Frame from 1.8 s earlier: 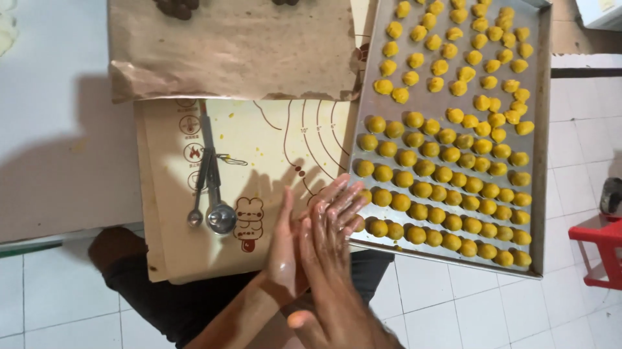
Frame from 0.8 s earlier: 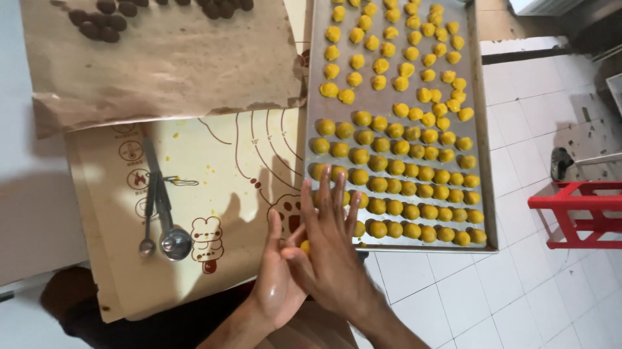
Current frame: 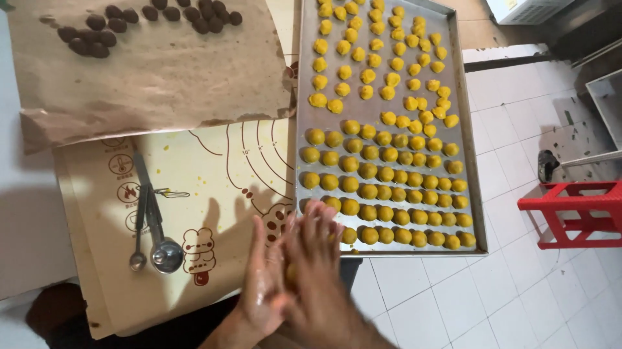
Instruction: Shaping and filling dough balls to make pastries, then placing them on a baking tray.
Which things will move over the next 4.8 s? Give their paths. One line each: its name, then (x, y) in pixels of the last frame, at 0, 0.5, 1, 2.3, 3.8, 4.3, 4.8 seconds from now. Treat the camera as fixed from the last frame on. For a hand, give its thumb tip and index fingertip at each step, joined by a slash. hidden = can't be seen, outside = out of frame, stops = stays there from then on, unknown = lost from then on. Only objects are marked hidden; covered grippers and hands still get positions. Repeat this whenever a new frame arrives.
smooth yellow dough ball: (291, 272) (319, 251) hidden hidden (335, 122) (325, 127) (373, 167)
left hand: (255, 218)/(321, 210) (288, 218)/(350, 223) (298, 212)/(348, 215) (336, 129)/(328, 110) (335, 116)/(334, 117) (314, 131)/(335, 127) (365, 176)/(376, 154)
right hand: (275, 301)/(295, 218) (304, 255)/(326, 175) (277, 277)/(307, 186) (408, 263)/(419, 228) (409, 266)/(421, 232) (413, 266)/(423, 233) (405, 221)/(386, 199)

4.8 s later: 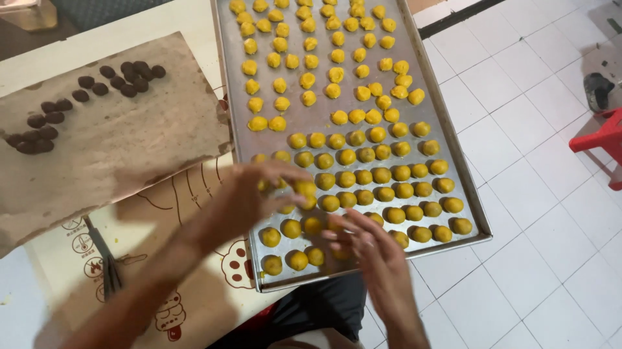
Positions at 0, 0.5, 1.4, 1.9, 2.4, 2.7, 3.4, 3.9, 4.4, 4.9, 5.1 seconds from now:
smooth yellow dough ball: (304, 188) (324, 243) (316, 260) (307, 270) (305, 272) (299, 285) (283, 303) (273, 309) (267, 305) (272, 296) (280, 291)
left hand: (302, 199)/(301, 175) (324, 259)/(325, 245) (320, 273)/(321, 246) (296, 279)/(303, 260) (278, 290)/(290, 272) (277, 306)/(292, 280) (262, 326)/(269, 314) (258, 327)/(265, 307) (266, 323)/(269, 292) (264, 320)/(256, 288) (267, 312)/(262, 292)
right hand: (359, 235)/(345, 211) (330, 248)/(312, 226) (328, 260)/(305, 241) (321, 263)/(304, 260) (322, 257)/(293, 263) (316, 261)/(291, 262) (306, 281)/(290, 301) (299, 290)/(265, 284) (287, 296)/(267, 286) (290, 288)/(267, 263) (298, 283)/(277, 260)

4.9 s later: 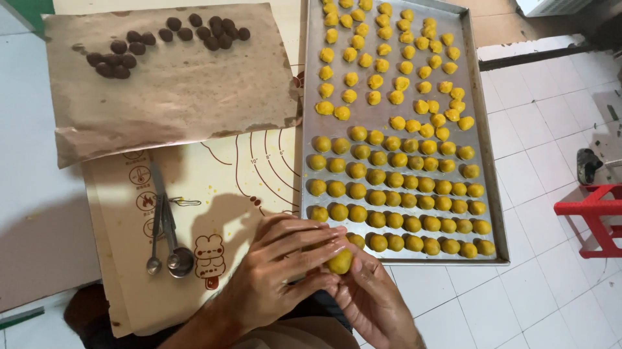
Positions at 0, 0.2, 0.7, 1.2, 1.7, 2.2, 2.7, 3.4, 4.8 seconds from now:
smooth yellow dough ball: (339, 261) (345, 259) (339, 265) (338, 261) (340, 261) (338, 259) (334, 271) (372, 249) (357, 185)
left hand: (338, 278)/(343, 246) (341, 272)/(347, 251) (340, 266)/(349, 254) (338, 271)/(346, 248) (343, 277)/(344, 251) (336, 271)/(338, 252) (338, 282)/(342, 256) (370, 258)/(380, 237) (359, 206)/(366, 181)
right hand: (352, 259)/(322, 235) (356, 257)/(331, 234) (352, 259)/(324, 244) (354, 258)/(332, 239) (352, 265)/(336, 243) (347, 265)/(334, 238) (344, 275)/(332, 253) (377, 256)/(359, 234) (391, 234)/(368, 210)

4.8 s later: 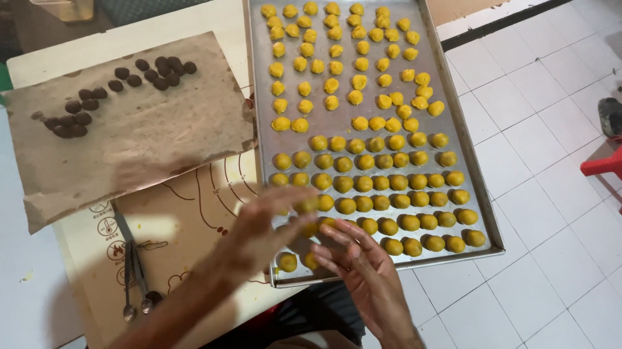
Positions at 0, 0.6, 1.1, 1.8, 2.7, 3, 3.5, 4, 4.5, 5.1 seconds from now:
smooth yellow dough ball: (305, 203) (299, 141) stops
yellow dough piece: (281, 124) (281, 124) (283, 124) (287, 205) (223, 279) (171, 314) (160, 324) (193, 300) (210, 269) (211, 269)
left hand: (316, 221)/(320, 194) (309, 149)/(298, 141) (285, 138)/(289, 117) (293, 220)/(294, 194) (188, 287)/(220, 242) (136, 298)/(198, 242) (130, 302)/(186, 245) (150, 290)/(199, 233) (174, 245)/(224, 207) (172, 241)/(224, 204)
right hand: (351, 246)/(333, 222) (373, 264)/(361, 245) (373, 269)/(364, 249) (331, 253)/(326, 231) (237, 287)/(230, 268) (189, 319)/(179, 308) (181, 338)/(175, 326) (212, 303)/(206, 291) (228, 308)/(224, 272) (226, 310)/(220, 282)

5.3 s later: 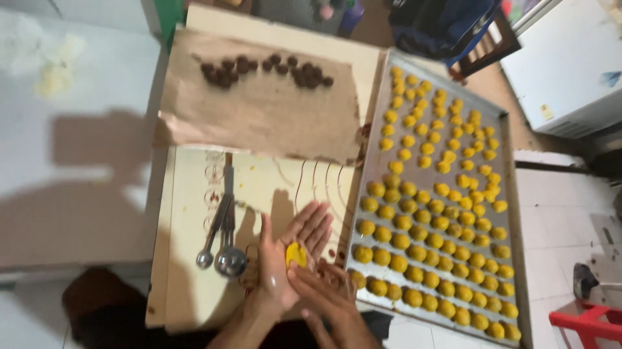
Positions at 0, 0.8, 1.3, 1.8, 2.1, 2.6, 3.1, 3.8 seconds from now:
yellow dough piece: (296, 256) (295, 277) (292, 271) (283, 276) (287, 276) (280, 282) stops
left hand: (260, 214)/(316, 204) (257, 228)/(326, 219) (251, 225)/(321, 214) (241, 226)/(311, 211) (246, 223)/(319, 210) (240, 230)/(316, 219) (239, 230)/(314, 218) (256, 230)/(314, 217)
right hand: (302, 310)/(291, 278) (300, 317)/(296, 277) (296, 326)/(289, 289) (300, 325)/(289, 290) (312, 321)/(304, 284) (299, 317)/(283, 285) (294, 336)/(282, 298) (305, 325)/(289, 290)

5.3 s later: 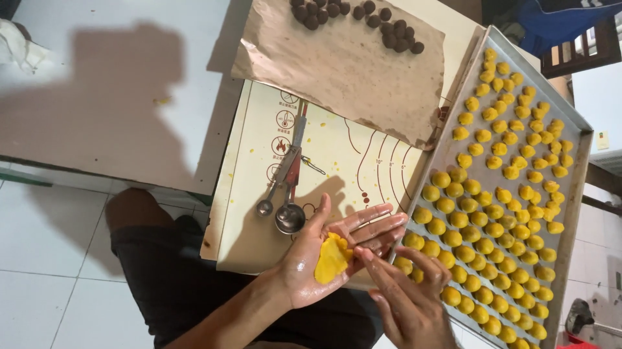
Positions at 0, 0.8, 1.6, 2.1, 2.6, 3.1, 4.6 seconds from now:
yellow dough piece: (332, 258) (331, 255) (328, 241) (328, 231) (329, 228) (336, 226) (343, 229)
dark brown filling ball: (417, 47) (417, 47) (417, 47) (417, 47) (420, 56) hidden (345, 225)
left hand: (327, 191)/(393, 206) (326, 189)/(392, 204) (348, 213)/(381, 195) (343, 196)/(371, 178) (342, 189)/(373, 174) (341, 179)/(376, 168) (336, 171)/(390, 171)
right hand: (370, 293)/(371, 256) (367, 287)/(368, 248) (426, 211)/(419, 182) (421, 69)/(428, 43) (417, 63)/(427, 46) (368, 228)/(372, 206) (349, 278)/(350, 242)

